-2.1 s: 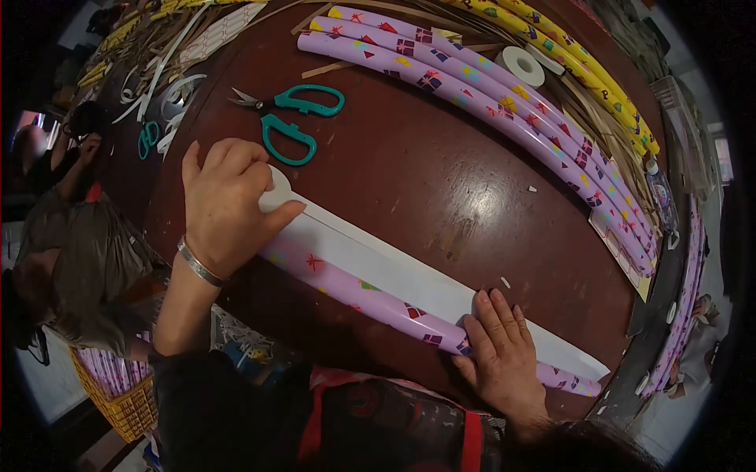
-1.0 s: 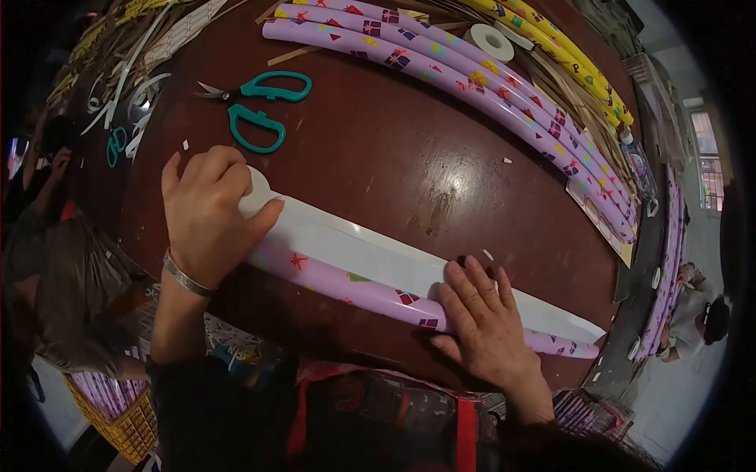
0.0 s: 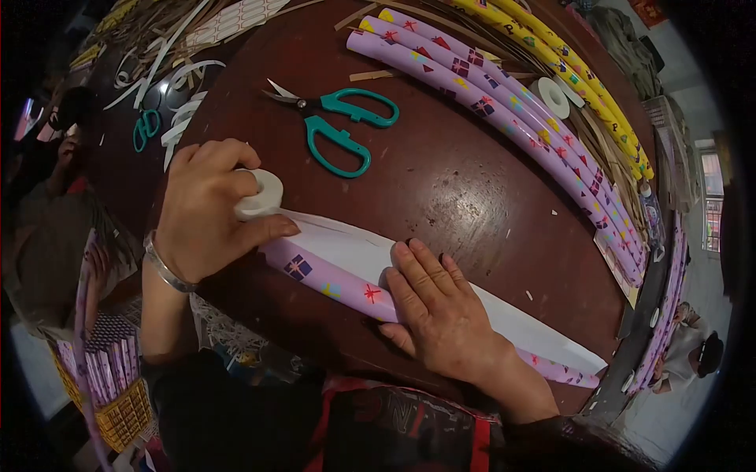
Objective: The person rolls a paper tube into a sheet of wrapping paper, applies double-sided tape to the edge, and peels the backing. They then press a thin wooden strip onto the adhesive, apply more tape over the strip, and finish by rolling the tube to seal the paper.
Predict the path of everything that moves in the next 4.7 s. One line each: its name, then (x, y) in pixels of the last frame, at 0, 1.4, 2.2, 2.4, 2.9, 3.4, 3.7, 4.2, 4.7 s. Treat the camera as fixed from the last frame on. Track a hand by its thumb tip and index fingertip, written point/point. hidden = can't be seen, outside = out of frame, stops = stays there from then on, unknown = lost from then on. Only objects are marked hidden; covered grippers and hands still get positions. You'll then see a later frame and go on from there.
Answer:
purple patterned wrapping paper roll: (425, 309) (412, 303) (422, 307) (425, 308) (431, 311) (466, 321) (479, 330) (510, 341) (511, 345)
white double-sided tape roll: (257, 195) (237, 167) (236, 165) (235, 170) stops
left hand: (284, 230)/(255, 197) (256, 184)/(228, 165) (257, 185)/(227, 166) (252, 184)/(227, 169) (366, 329)/(377, 253) (310, 287)/(305, 219) (296, 272)/(293, 220) (283, 260)/(278, 210) (277, 260)/(274, 221)

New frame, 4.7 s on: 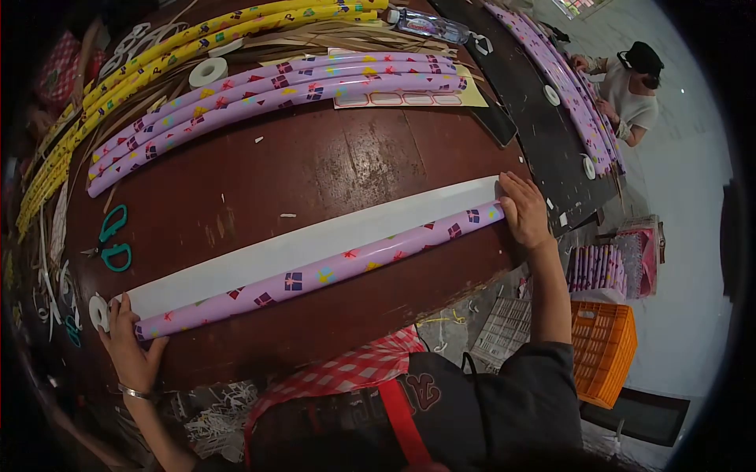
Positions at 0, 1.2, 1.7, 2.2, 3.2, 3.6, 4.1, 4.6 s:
purple patterned wrapping paper roll: (328, 264) (366, 250) (368, 254) (354, 253) (316, 268) (336, 258) (333, 261) (284, 274)
left hand: (156, 340)/(132, 320) (149, 337)/(127, 314) (152, 339)/(129, 316) (159, 342)/(131, 316) (299, 300)/(276, 236) (297, 295)/(275, 235) (297, 297)/(274, 238) (293, 306)/(274, 253)
right hand: (499, 198)/(503, 176) (511, 188)/(513, 174) (522, 185)/(521, 174) (441, 208)/(447, 180) (456, 198)/(452, 184) (382, 274)/(386, 241) (385, 265)/(384, 241) (397, 255)/(387, 237)

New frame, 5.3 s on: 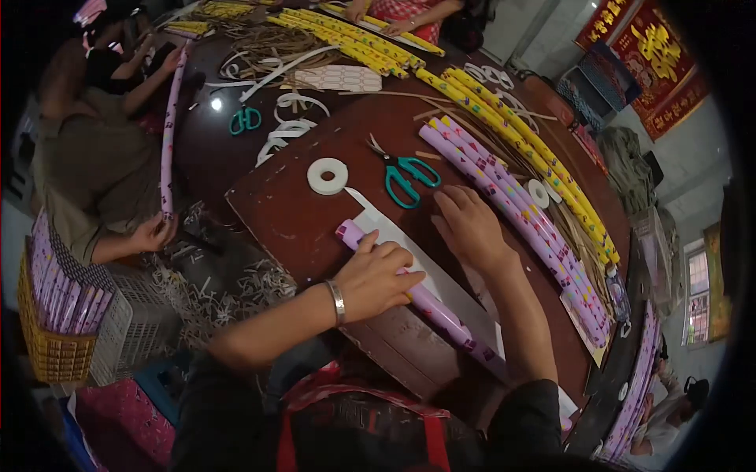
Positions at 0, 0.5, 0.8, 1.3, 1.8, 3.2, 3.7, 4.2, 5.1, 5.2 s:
purple patterned wrapping paper roll: (439, 312) (421, 293) (406, 296) stops
large teal-handled scissors: (403, 173) (411, 176) (424, 180) (417, 183) (425, 187) (416, 183) (407, 186) (404, 188) stops
left hand: (401, 301)/(420, 278) (377, 277)/(382, 255) (333, 208)/(329, 169) (332, 200)/(320, 156) (337, 191)/(324, 163) unknown
right hand: (438, 224)/(439, 201) (433, 193)/(424, 167) (440, 191)/(436, 165) (433, 194)/(427, 167) (444, 192)/(426, 165) (438, 187)/(427, 160) (430, 188)/(413, 160) (425, 189)/(410, 163) (428, 187)/(420, 171) (431, 189)/(423, 172)

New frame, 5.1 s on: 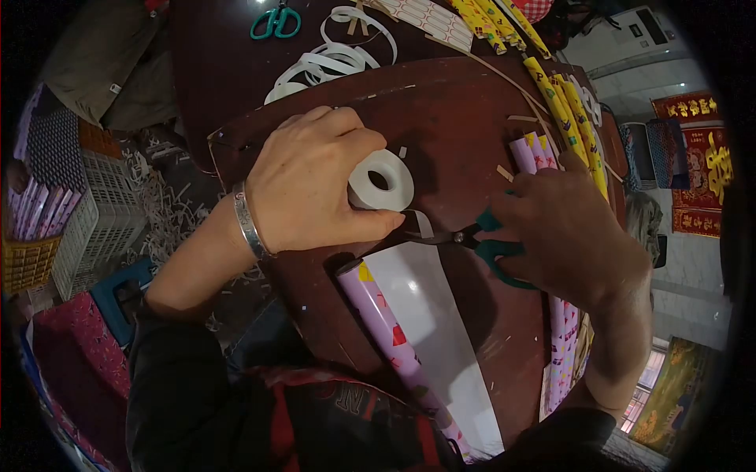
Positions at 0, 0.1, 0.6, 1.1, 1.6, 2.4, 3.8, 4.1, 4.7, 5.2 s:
purple patterned wrapping paper roll: (413, 348) (413, 348) (413, 348) (418, 375) (430, 390) (444, 409) (461, 443) stops
white double-sided tape roll: (380, 183) (377, 179) (420, 147) stops
large teal-handled scissors: (478, 241) (477, 238) (483, 222) (500, 236) (514, 244) stops
left hand: (377, 212)/(373, 147) (374, 209)/(371, 146) (415, 174)/(415, 124) (391, 380)/(430, 349) (379, 361)/(417, 353) (351, 336)/(387, 322) (499, 445)/(502, 441) stops
right hand: (511, 254)/(514, 228) (514, 257)/(517, 231) (500, 239)/(509, 209) (510, 271)/(525, 256) (445, 441)/(472, 434) (460, 459)/(477, 459) stops

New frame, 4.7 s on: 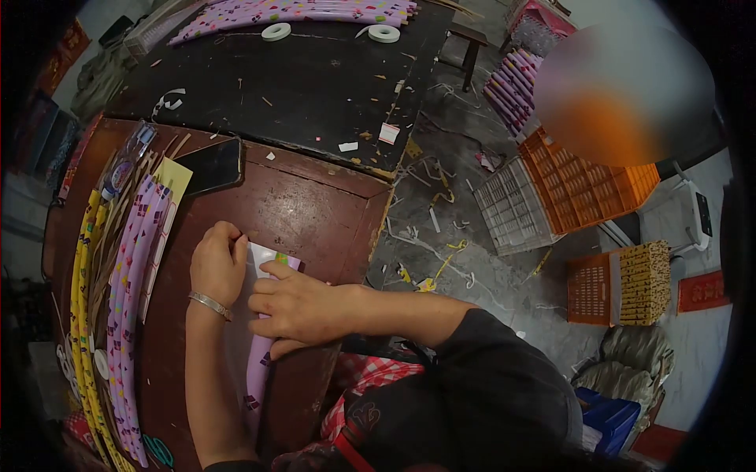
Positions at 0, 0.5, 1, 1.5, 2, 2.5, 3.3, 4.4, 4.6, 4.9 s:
purple patterned wrapping paper roll: (252, 395) (253, 395) (254, 397) (249, 406) (247, 401) (248, 402) (234, 438) (243, 414) (240, 417) (243, 421)
white tape backing strip: hidden hidden hidden hidden hidden hidden hidden (217, 303) (207, 334) (200, 406)
left hand: (240, 238)/(232, 239) (239, 238)/(233, 237) (238, 240)/(232, 237) (235, 241)/(233, 239) (243, 241)/(237, 241) (242, 239)/(237, 241) (244, 247)/(240, 239) (207, 314)/(206, 315) (193, 355)/(192, 356) (186, 449)/(185, 451)

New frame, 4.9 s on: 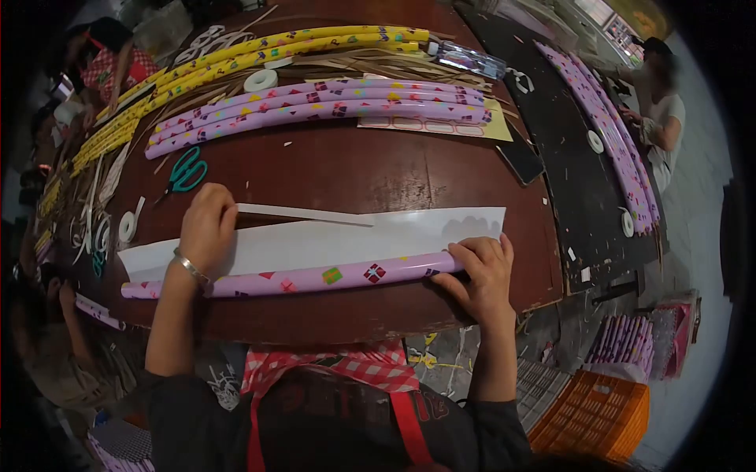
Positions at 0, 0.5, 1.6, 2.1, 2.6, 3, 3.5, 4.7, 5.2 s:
purple patterned wrapping paper roll: (319, 269) (287, 273) (293, 281) (304, 277) (306, 279) (305, 278) (304, 278) (348, 272) (339, 274)
white tape backing strip: (301, 214) (187, 247) hidden hidden hidden hidden hidden hidden hidden
thin brown wooden strip: hidden hidden hidden (359, 124) outside (112, 81) outside (342, 230) (333, 233)
left hand: (230, 209)/(226, 208) (106, 266)/(104, 268) (317, 65)/(317, 45) (332, 113)/(327, 117) (283, 3)/(287, 19) (76, 81)/(82, 95) (147, 10)/outside (372, 235)/(380, 230) (369, 236)/(378, 231)
right hand: (434, 278)/(451, 251) (436, 278)/(453, 249) (414, 295)/(434, 267) (415, 296)/(434, 267) (416, 295)/(434, 267) (415, 295)/(434, 267) (415, 294)/(434, 267) (436, 293)/(444, 275) (439, 289)/(445, 277)

